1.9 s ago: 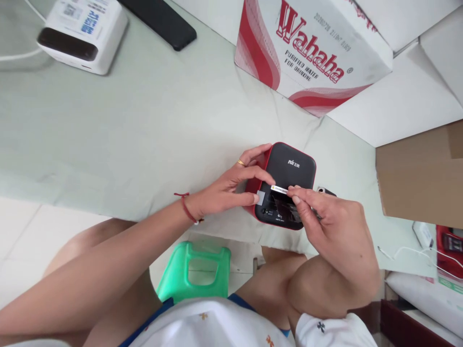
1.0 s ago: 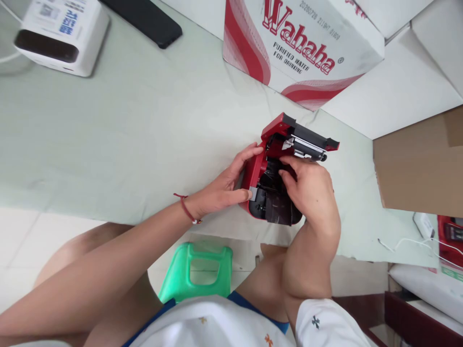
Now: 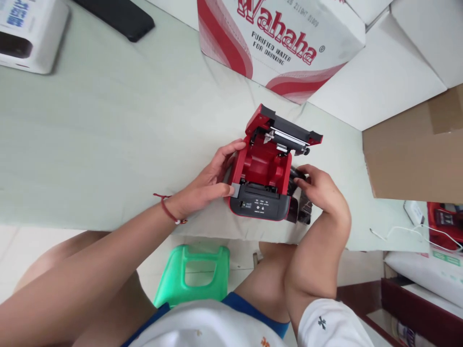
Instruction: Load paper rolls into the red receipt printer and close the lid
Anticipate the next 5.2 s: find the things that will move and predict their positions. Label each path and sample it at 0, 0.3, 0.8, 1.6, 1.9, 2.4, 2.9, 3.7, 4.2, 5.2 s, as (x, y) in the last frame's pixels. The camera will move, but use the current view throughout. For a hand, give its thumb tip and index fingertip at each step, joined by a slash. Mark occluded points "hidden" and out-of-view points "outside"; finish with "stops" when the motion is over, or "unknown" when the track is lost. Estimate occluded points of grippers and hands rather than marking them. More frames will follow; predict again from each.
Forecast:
black paper roll with white core: (299, 176) (314, 182) (327, 268) (264, 164) (260, 165) hidden hidden hidden (256, 166) (262, 170)
left hand: (238, 196)/(246, 145) (236, 196)/(246, 145) (237, 195)/(246, 144) (240, 197)/(247, 149) (241, 197)/(246, 147) (236, 196)/(251, 143) (235, 171)/(254, 181) (243, 195)/(241, 133) (242, 194)/(248, 147) (241, 197)/(249, 157)
right hand: (299, 178)/(296, 172) (314, 185)/(311, 176) (325, 270)/(304, 254) (268, 169)/(259, 156) (294, 155)/(286, 146) (292, 177)/(280, 164) (286, 192)/(269, 186) (269, 226)/(248, 224) (275, 168)/(265, 166) (279, 172)/(269, 171)

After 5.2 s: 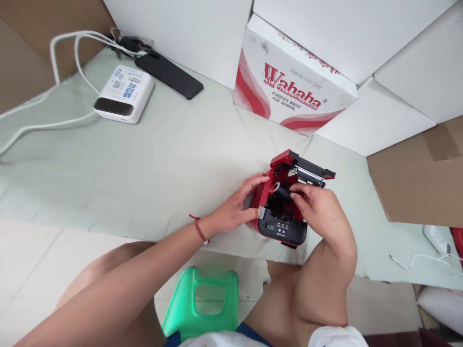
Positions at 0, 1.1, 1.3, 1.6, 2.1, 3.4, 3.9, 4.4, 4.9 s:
black paper roll with white core: (284, 192) (336, 203) (332, 208) stops
black paper roll with white core: (308, 204) (308, 204) (308, 204) (308, 204) (333, 247) (283, 196) (285, 205) hidden hidden
left hand: (263, 215)/(269, 180) (262, 213)/(268, 179) (261, 212)/(267, 179) (260, 211)/(265, 178) (261, 210)/(264, 176) (261, 210)/(264, 180) (256, 202)/(264, 175) (251, 194)/(271, 205) (262, 214)/(260, 166)
right hand: (294, 193)/(284, 192) (333, 206)/(322, 197) (324, 204)/(325, 205) (310, 199)/(305, 191) (326, 250)/(311, 237) (288, 198)/(279, 202) (311, 191)/(297, 182) (300, 214)/(293, 227) (303, 221)/(290, 228)

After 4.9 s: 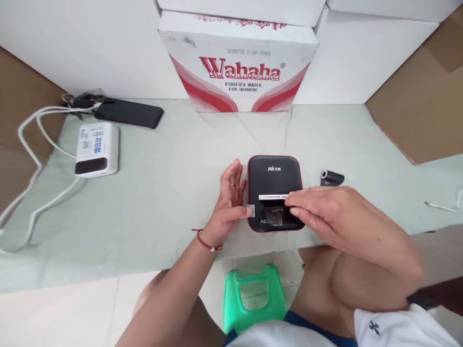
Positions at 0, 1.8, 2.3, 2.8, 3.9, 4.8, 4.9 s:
black paper roll with white core: (332, 177) (332, 177) (332, 177) (332, 177) hidden (271, 186) (269, 183)
black paper roll with white core: hidden (283, 177) (281, 178) (279, 180) hidden (293, 248) (293, 248)
left hand: (254, 213)/(238, 164) (260, 203)/(253, 174) (256, 208)/(247, 169) (248, 198)/(249, 185) (242, 196)/(247, 191) stops
right hand: (296, 206)/(287, 216) (276, 186)/(279, 171) unknown

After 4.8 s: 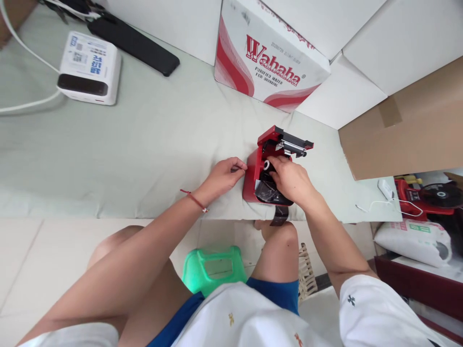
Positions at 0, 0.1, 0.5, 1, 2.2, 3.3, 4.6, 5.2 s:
black paper roll with white core: (272, 166) (270, 163) (272, 170) (272, 170) hidden (285, 168) (293, 209) (293, 209)
black paper roll with white core: (281, 213) (281, 213) (281, 213) (281, 213) (281, 213) (281, 213) (282, 174) (270, 165)
left hand: (243, 170)/(246, 171) (243, 169)/(246, 168) (261, 200)/(273, 186) (265, 200)/(272, 203) (262, 182)/(252, 139) (257, 184)/(256, 153) (256, 184)/(256, 157) (256, 184)/(257, 157)
right hand: (272, 172)/(263, 159) (271, 170)/(261, 158) (285, 170)/(275, 169) (289, 161)/(284, 141) (282, 201)/(266, 196) (283, 175)/(280, 168) (285, 178)/(276, 166) (271, 168)/(261, 156)

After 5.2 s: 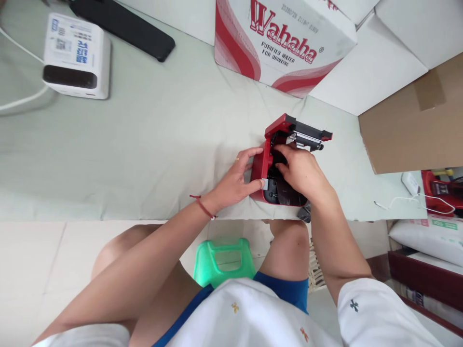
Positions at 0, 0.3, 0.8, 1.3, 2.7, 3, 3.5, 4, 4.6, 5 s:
black paper roll with white core: (305, 210) (305, 210) (305, 210) (305, 210) (305, 210) (305, 210) (305, 210) (305, 210) (332, 218) (288, 162)
black paper roll with white core: (280, 160) (281, 165) hidden hidden (277, 160) (279, 162) (341, 176) (290, 217) stops
left hand: (264, 183)/(265, 152) (263, 183)/(265, 152) (261, 171)/(266, 143) (270, 176)/(275, 176) (267, 185)/(269, 147) (267, 185)/(269, 147) (268, 184)/(267, 145) (266, 184)/(267, 146) stops
right hand: (281, 163)/(270, 151) (316, 155)/(301, 148) (302, 175)/(290, 165) (298, 182)/(288, 185) (284, 163)/(279, 151) (283, 166)/(279, 160) (335, 180)/(332, 175) (316, 179)/(318, 174) (330, 228)/(318, 218) (286, 167)/(278, 155)

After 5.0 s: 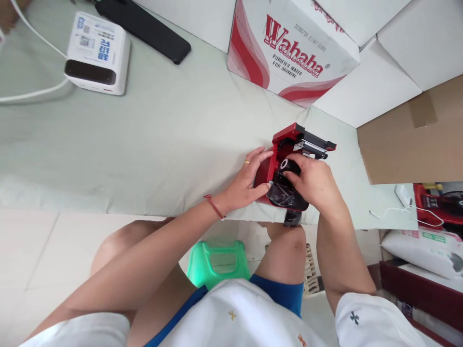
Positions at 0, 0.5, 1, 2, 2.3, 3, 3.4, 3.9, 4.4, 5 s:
black paper roll with white core: (291, 167) (286, 173) (283, 177) hidden hidden (283, 173) (317, 181) (315, 196) stops
left hand: (268, 186)/(275, 153) (280, 211)/(297, 207) (280, 211)/(294, 214) (271, 187)/(270, 159) (271, 185)/(267, 148) (273, 186)/(271, 152) (275, 186)/(272, 153) (275, 186)/(272, 154) (271, 186)/(273, 154) (270, 185)/(273, 155)
right hand: (289, 172)/(281, 160) (290, 170)/(282, 165) (310, 166)/(302, 148) (298, 188)/(286, 182) (296, 214)/(282, 208) (287, 175)/(280, 170) (314, 189)/(311, 182) (319, 186)/(317, 184) (288, 177)/(280, 179) (310, 189)/(306, 182)

